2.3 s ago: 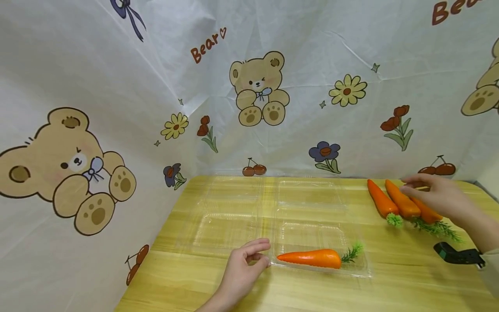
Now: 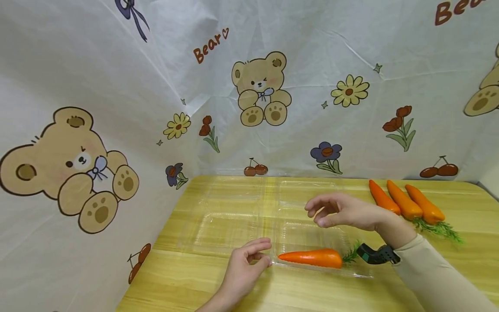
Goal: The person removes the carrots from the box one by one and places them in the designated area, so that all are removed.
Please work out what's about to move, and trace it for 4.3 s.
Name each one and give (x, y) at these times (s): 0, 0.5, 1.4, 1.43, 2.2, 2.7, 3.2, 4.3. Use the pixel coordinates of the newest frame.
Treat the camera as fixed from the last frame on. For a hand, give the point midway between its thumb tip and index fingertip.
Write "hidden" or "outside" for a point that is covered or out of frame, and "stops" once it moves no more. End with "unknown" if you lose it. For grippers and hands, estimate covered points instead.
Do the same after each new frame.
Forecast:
orange toy carrot with green leaves: (317, 258) (317, 258) (317, 258) (317, 258) (318, 260) (317, 258) (313, 242) (323, 215)
right hand: (316, 218) (311, 226) (311, 243) (311, 244) (318, 259) (318, 259) (314, 242) (324, 211)

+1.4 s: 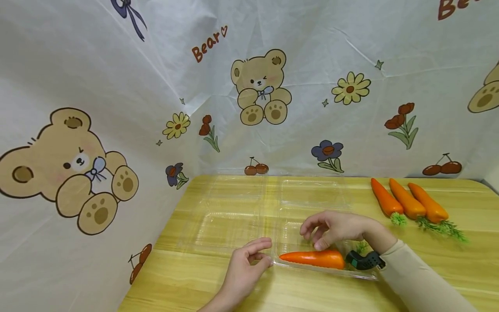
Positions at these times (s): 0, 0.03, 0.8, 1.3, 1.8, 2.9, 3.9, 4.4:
orange toy carrot with green leaves: (319, 259) (319, 259) (319, 260) (318, 259) (314, 242) (324, 214) (360, 200) (390, 193)
right hand: (312, 243) (312, 244) (319, 259) (319, 259) (316, 242) (325, 211) (362, 194) (391, 187)

